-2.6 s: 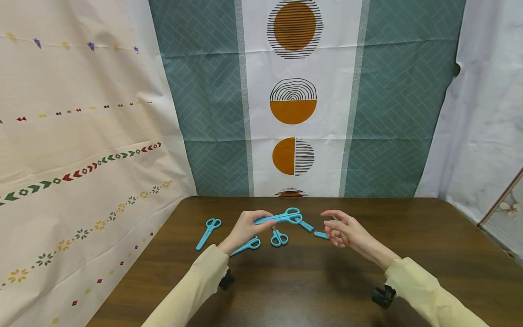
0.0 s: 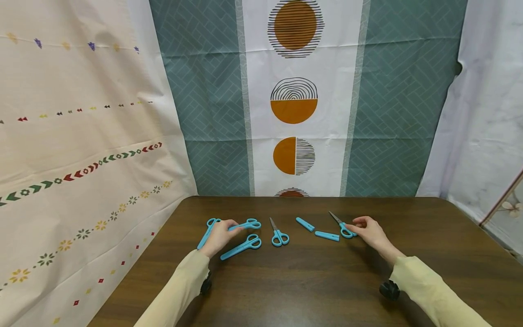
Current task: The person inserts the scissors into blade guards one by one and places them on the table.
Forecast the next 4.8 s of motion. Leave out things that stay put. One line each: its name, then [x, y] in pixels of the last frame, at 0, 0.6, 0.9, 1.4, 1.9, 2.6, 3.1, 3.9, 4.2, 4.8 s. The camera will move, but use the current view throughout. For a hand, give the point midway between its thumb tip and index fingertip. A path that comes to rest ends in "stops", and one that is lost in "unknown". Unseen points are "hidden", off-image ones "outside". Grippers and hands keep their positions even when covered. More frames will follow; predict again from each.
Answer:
blue scissors with blade guard: [244, 225] [243, 226] [243, 227] [243, 229] [243, 231] [242, 233] stops
blue-handled scissors: [342, 225] [342, 225] [342, 225] [342, 225] [343, 225] [343, 225] [343, 225] [353, 219] [355, 217] [358, 216]
left hand: [240, 229] [239, 230] [238, 231] [235, 233] [234, 239] [234, 241] [234, 241] [234, 241] [234, 241] [244, 232]

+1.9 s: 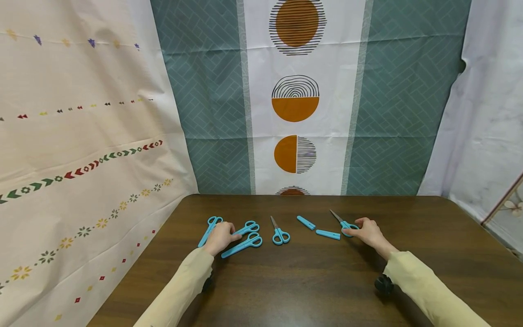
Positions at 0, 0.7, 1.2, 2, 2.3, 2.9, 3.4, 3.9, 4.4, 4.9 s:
blue-handled scissors: [344, 223] [344, 224] [344, 224] [354, 217] [356, 216] [360, 215] [361, 214] [362, 215] stops
left hand: [235, 237] [235, 239] [235, 239] [235, 240] [235, 239] [245, 231] [272, 226] [297, 226] [311, 227] [319, 231]
right hand: [349, 228] [347, 230] [347, 231] [356, 220] [357, 220] [360, 217] [362, 216] [360, 219] [364, 219] [365, 219]

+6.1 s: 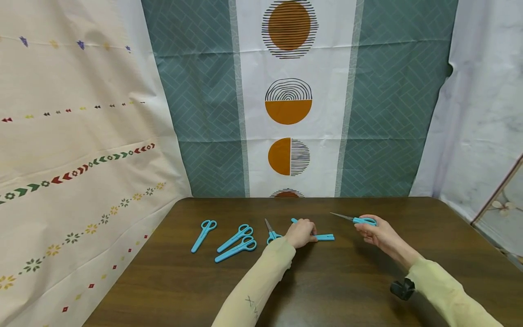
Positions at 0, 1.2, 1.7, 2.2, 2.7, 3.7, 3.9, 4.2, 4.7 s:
blue-handled scissors: [355, 220] [354, 219] [351, 219] [348, 217] [345, 218] [335, 218] [333, 218] [331, 218] [326, 216]
blue blade guard: [323, 237] [315, 228] [315, 223] [304, 220] [294, 218] [290, 216] [291, 215] [292, 215] [296, 216]
left hand: [315, 239] [311, 224] [312, 224] [303, 221] [292, 219] [288, 216] [289, 216] [290, 216] [294, 216]
right hand: [357, 221] [355, 222] [353, 221] [349, 220] [347, 221] [337, 220] [336, 221] [335, 220] [328, 219]

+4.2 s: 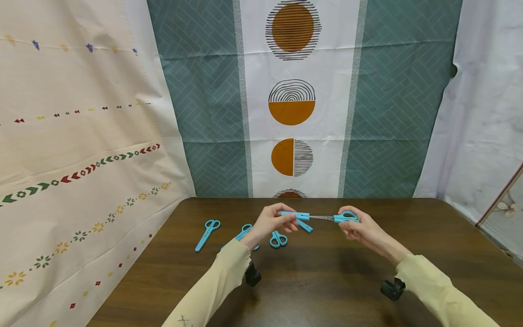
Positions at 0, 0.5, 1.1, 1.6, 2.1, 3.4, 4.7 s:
blue-handled scissors: [334, 218] [329, 216] [322, 218] [321, 219] [318, 218] [314, 220] [313, 223]
left hand: [293, 216] [297, 216] [296, 217] [296, 219] [301, 220] [301, 222] [304, 226]
right hand: [338, 220] [331, 219] [324, 219] [322, 220] [320, 220] [316, 221] [313, 224]

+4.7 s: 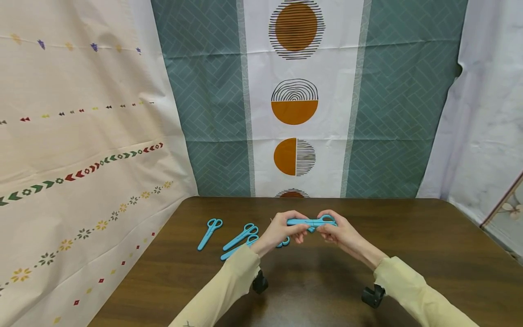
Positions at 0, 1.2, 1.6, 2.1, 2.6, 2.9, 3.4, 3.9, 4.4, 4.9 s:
blue-handled scissors: [315, 223] [313, 226] [312, 227] [310, 227] [311, 227] [313, 228] [315, 229] [322, 229] [336, 226] [355, 228]
blue blade guard: [300, 222] [297, 227] [295, 227] [293, 228] [295, 227] [297, 228] [297, 227] [306, 226] [320, 221] [342, 222]
left hand: [307, 225] [303, 230] [302, 231] [300, 231] [300, 231] [304, 232] [304, 231] [295, 227] [289, 234] [280, 238]
right hand: [316, 223] [313, 226] [312, 228] [310, 229] [312, 230] [314, 231] [316, 232] [323, 231] [337, 230] [355, 230]

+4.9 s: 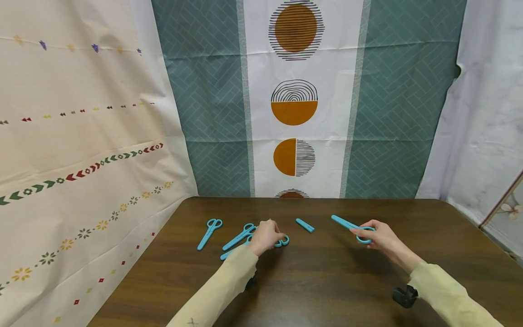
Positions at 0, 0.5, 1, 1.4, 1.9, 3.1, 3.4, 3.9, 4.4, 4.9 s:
blue-handled scissors: [354, 228] [365, 231] [365, 233] [366, 235] [367, 236] [366, 239] stops
blue blade guard: [341, 222] [352, 225] [353, 226] [354, 228] stops
blue-handled scissors: [281, 239] [281, 239] [281, 239] [278, 234] [278, 232] [272, 229] [271, 227] [271, 225] stops
left hand: [279, 238] [278, 239] [278, 234] [280, 239] [278, 239] [269, 233] [269, 232] [269, 232] [271, 230] [269, 228]
right hand: [354, 230] [364, 233] [365, 235] [367, 237] [366, 238] [366, 241] stops

